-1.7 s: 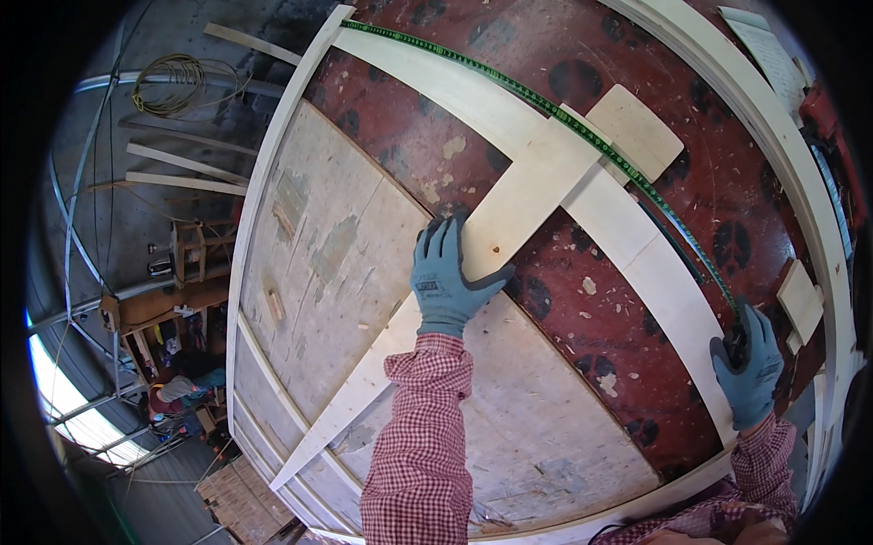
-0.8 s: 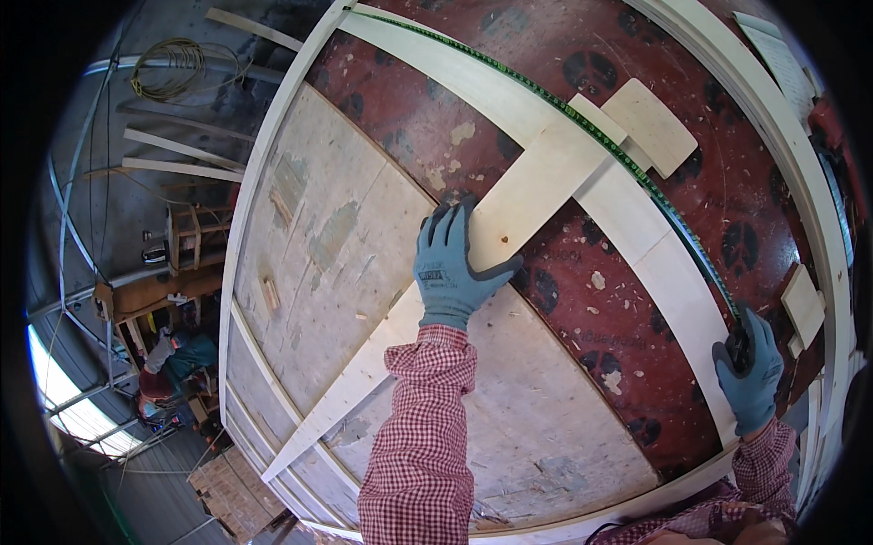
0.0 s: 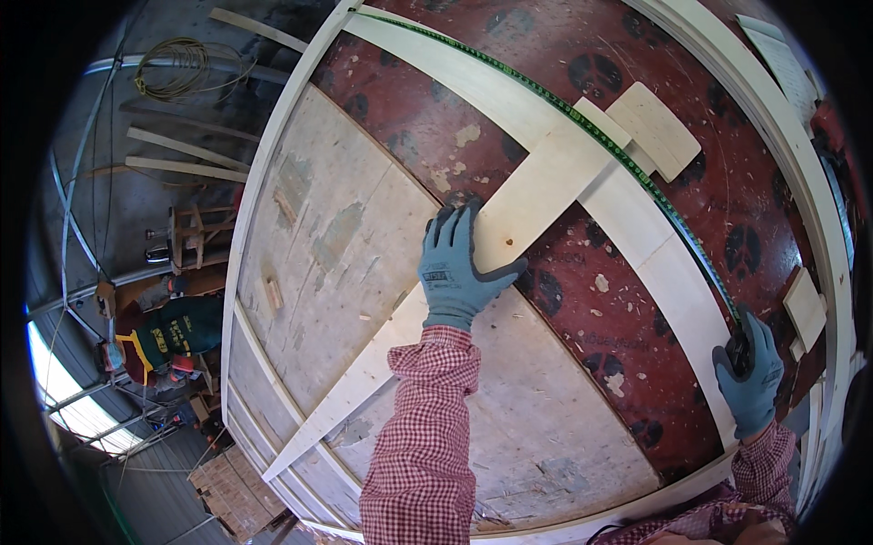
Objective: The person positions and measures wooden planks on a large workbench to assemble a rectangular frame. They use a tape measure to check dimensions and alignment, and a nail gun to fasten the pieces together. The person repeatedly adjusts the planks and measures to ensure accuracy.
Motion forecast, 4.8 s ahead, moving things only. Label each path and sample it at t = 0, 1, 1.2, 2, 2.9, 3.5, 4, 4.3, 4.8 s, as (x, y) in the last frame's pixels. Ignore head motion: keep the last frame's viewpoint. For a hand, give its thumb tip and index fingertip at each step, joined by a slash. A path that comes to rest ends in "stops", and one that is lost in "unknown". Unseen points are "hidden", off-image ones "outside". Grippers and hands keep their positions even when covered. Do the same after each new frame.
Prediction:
black tape measure with green blade: (739, 353) (714, 389) (645, 370) (507, 248) (521, 238) (516, 233) (525, 222) (519, 223) (510, 229)
small flat wooden block: (655, 131) (655, 131) (655, 131) (646, 126) (610, 91) (609, 93) (614, 92) (607, 91) (603, 92)
long pale wooden plank: (397, 335) (383, 361) (382, 359) (339, 390) stops
left hand: (517, 260)/(470, 204) (512, 246)/(445, 195) (500, 247)/(449, 197) (480, 249)/(474, 208) (476, 251)/(477, 209) (469, 248)/(474, 212) (480, 237)/(484, 205) (475, 240)/(478, 206) (469, 247)/(471, 212)
right hand: (725, 354)/(746, 305) (706, 399)/(704, 364) (624, 384)/(631, 353) (668, 178)/(681, 116) (629, 103)/(638, 71) (621, 110)/(627, 77) (630, 93)/(629, 74) (627, 98)/(623, 75) (622, 101)/(619, 78)

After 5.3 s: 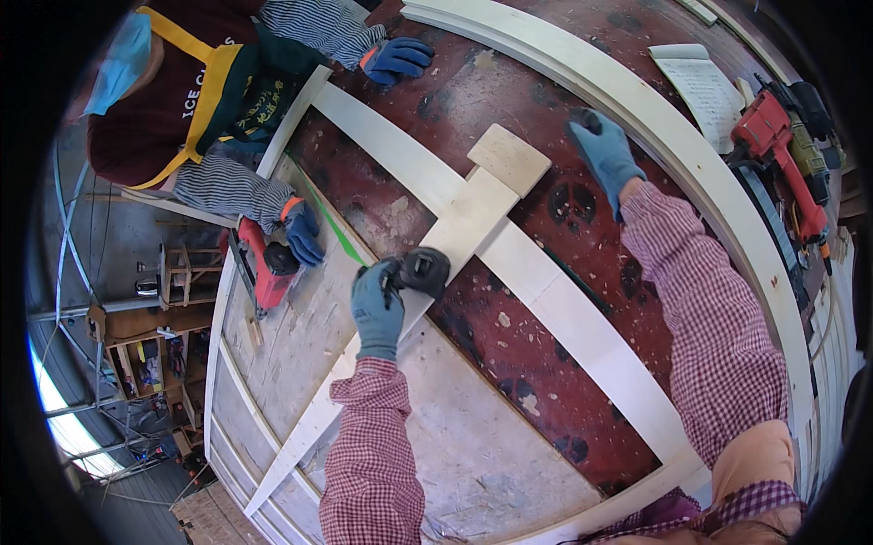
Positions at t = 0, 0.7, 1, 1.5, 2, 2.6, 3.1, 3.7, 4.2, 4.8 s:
black tape measure with green blade: (424, 271) (338, 269) (360, 290) (389, 289) (397, 249) (377, 227) (374, 289) (616, 544) outside outside
left hand: (388, 287)/(391, 264) (335, 286)/(323, 277) (364, 303)/(353, 278) (390, 291)/(366, 257) (482, 422)/(454, 406) (499, 429)/(477, 407) (499, 427)/(477, 406) (536, 476)/(530, 450) outside outside
right hand: (565, 124)/(571, 116) (398, 278)/(403, 272) (354, 284)/(367, 279) (379, 284)/(387, 275) (388, 241)/(397, 230) (368, 227)/(377, 213) (366, 267)/(366, 274) outside/(612, 536) outside outside

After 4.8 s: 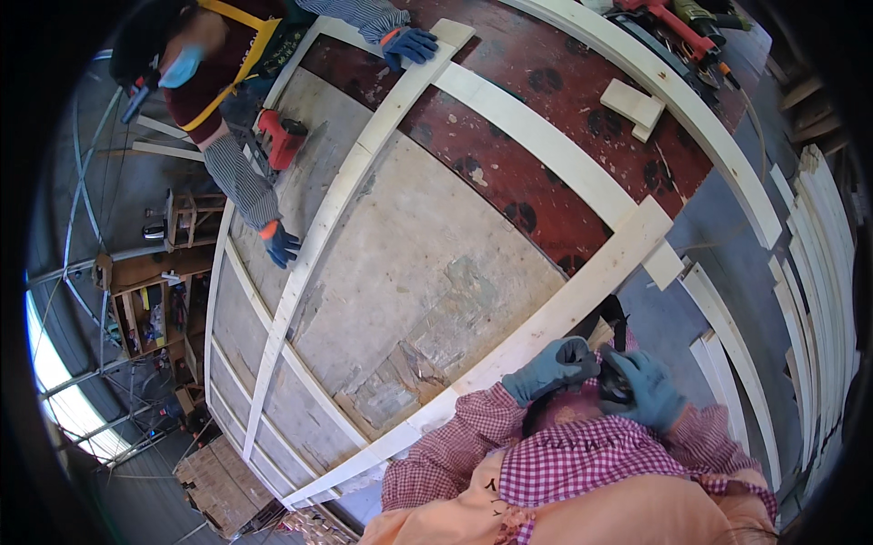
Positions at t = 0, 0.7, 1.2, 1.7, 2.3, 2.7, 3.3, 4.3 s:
black tape measure with green blade: (614, 380) (714, 358) (695, 326) (698, 316) (700, 315) (700, 310) (706, 323) (703, 314)
long pale wooden plank: (291, 294) (291, 294) (291, 294) (291, 294) (291, 294) (291, 294) hidden (291, 254)
left hand: (594, 369)/(590, 370) (491, 170)/(476, 162) (517, 212)/(498, 184) (512, 207)/(498, 183) (507, 206)/(493, 184) (505, 204)/(488, 183) (421, 93)/(378, 80) (396, 85)/(374, 77)
right hand: (605, 408)/(611, 347) (707, 376)/(706, 343) (691, 344)/(684, 313) (692, 334)/(687, 301) (691, 331)/(689, 294) (693, 326)/(690, 290) (701, 336)/(697, 309) (693, 328)/(695, 293)

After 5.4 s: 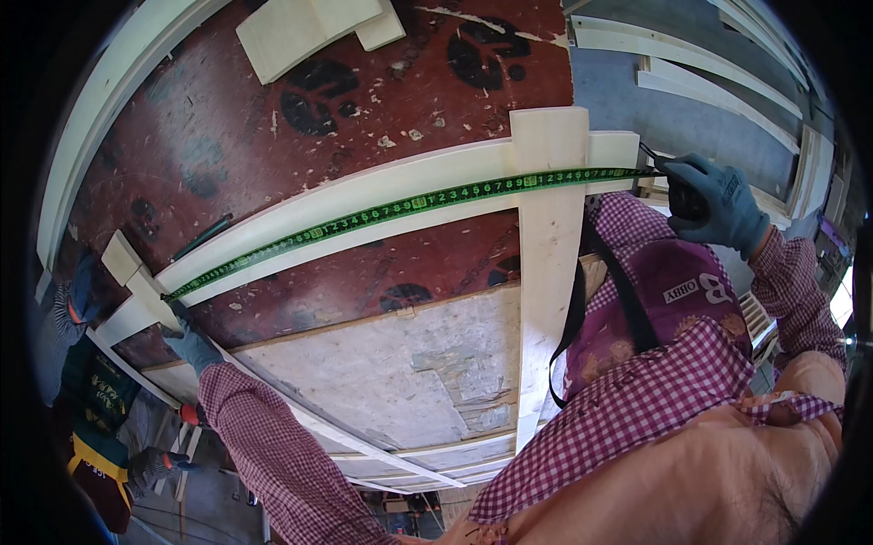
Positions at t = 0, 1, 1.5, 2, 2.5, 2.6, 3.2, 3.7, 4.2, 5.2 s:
black tape measure with green blade: (686, 198) (681, 201) (728, 235) (776, 193) (714, 146) (656, 175) (265, 261) (217, 253) (213, 248) (218, 270)
long pale wooden plank: (311, 420) (312, 422) (297, 447) (304, 469) (311, 478) (314, 481) (317, 480) (308, 482) (290, 461) (278, 445)
left hand: (173, 305)/(166, 311) (175, 301)/(165, 313) (199, 270)/(176, 302) (201, 258)/(178, 295) (196, 260)/(178, 291) (195, 261)/(179, 288) (198, 261)/(184, 285) (189, 265)/(179, 283) (189, 270)/(178, 288) (188, 277)/(180, 296)
right hand: (677, 223)/(663, 161) (674, 225)/(667, 167) (720, 263)/(694, 203) (747, 168)/(738, 159) (697, 137)/(676, 116) (651, 186)/(612, 145) (250, 277)/(254, 260) (205, 272)/(210, 251) (212, 274)/(210, 244) (222, 296)/(202, 250)

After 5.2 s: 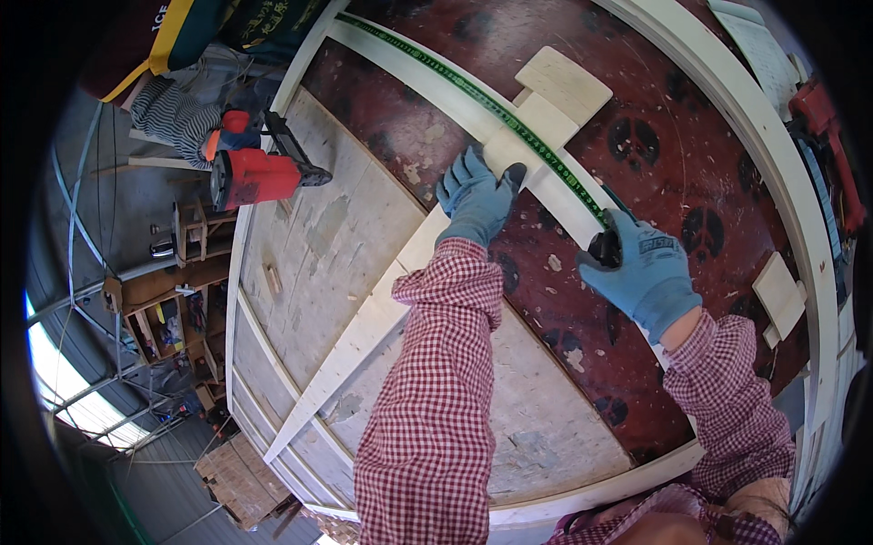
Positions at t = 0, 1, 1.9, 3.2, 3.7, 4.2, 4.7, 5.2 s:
black tape measure with green blade: (608, 248) (625, 250) (636, 250) (636, 249) (636, 249) (635, 241) (716, 399) hidden
left hand: (526, 170)/(468, 147) (556, 193)/(478, 144) (556, 192)/(489, 142) unknown
right hand: (585, 257)/(611, 216) (606, 261)/(631, 203) (621, 261)/(639, 204) (620, 261)/(640, 202) (619, 260)/(639, 203) (615, 256)/(640, 202) (705, 424)/(716, 351) (632, 111)/(629, 64)

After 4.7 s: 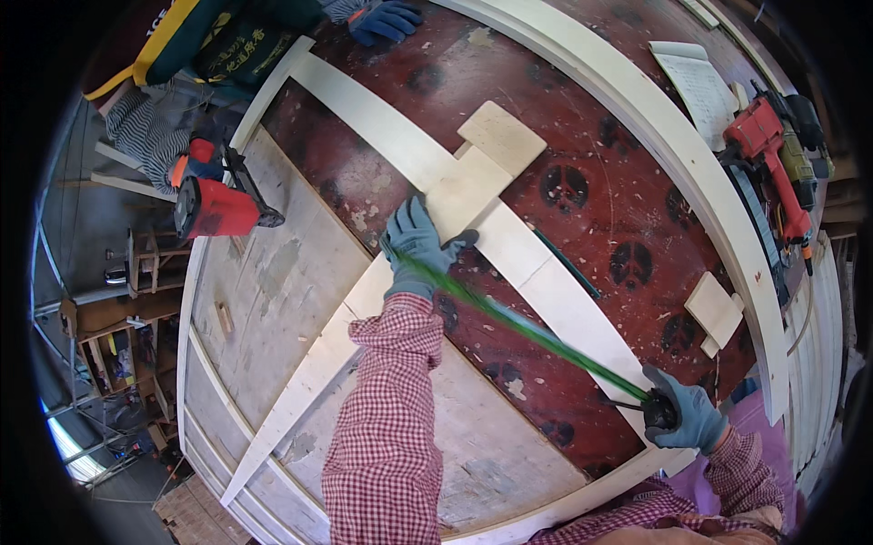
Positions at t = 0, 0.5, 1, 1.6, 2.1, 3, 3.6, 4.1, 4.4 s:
black tape measure with green blade: (660, 409) hidden hidden hidden hidden hidden hidden outside outside
small flat wooden block: (502, 138) (502, 138) (507, 143) (511, 142) (515, 143) (519, 243) (512, 137) (586, 162) outside
left hand: (479, 236)/(418, 195) (474, 241)/(412, 197) (476, 245)/(420, 199) (468, 247)/(422, 206) (475, 242)/(419, 202) (535, 533)/(558, 497) outside outside outside
right hand: (653, 432)/(655, 366) (568, 159)/(570, 114) (507, 139)/(506, 111) (500, 130)/(513, 132) (505, 128)/(510, 123) (576, 542)/(591, 486) (526, 178)/(531, 110) (623, 182)/(610, 162) (530, 529)/(519, 505)

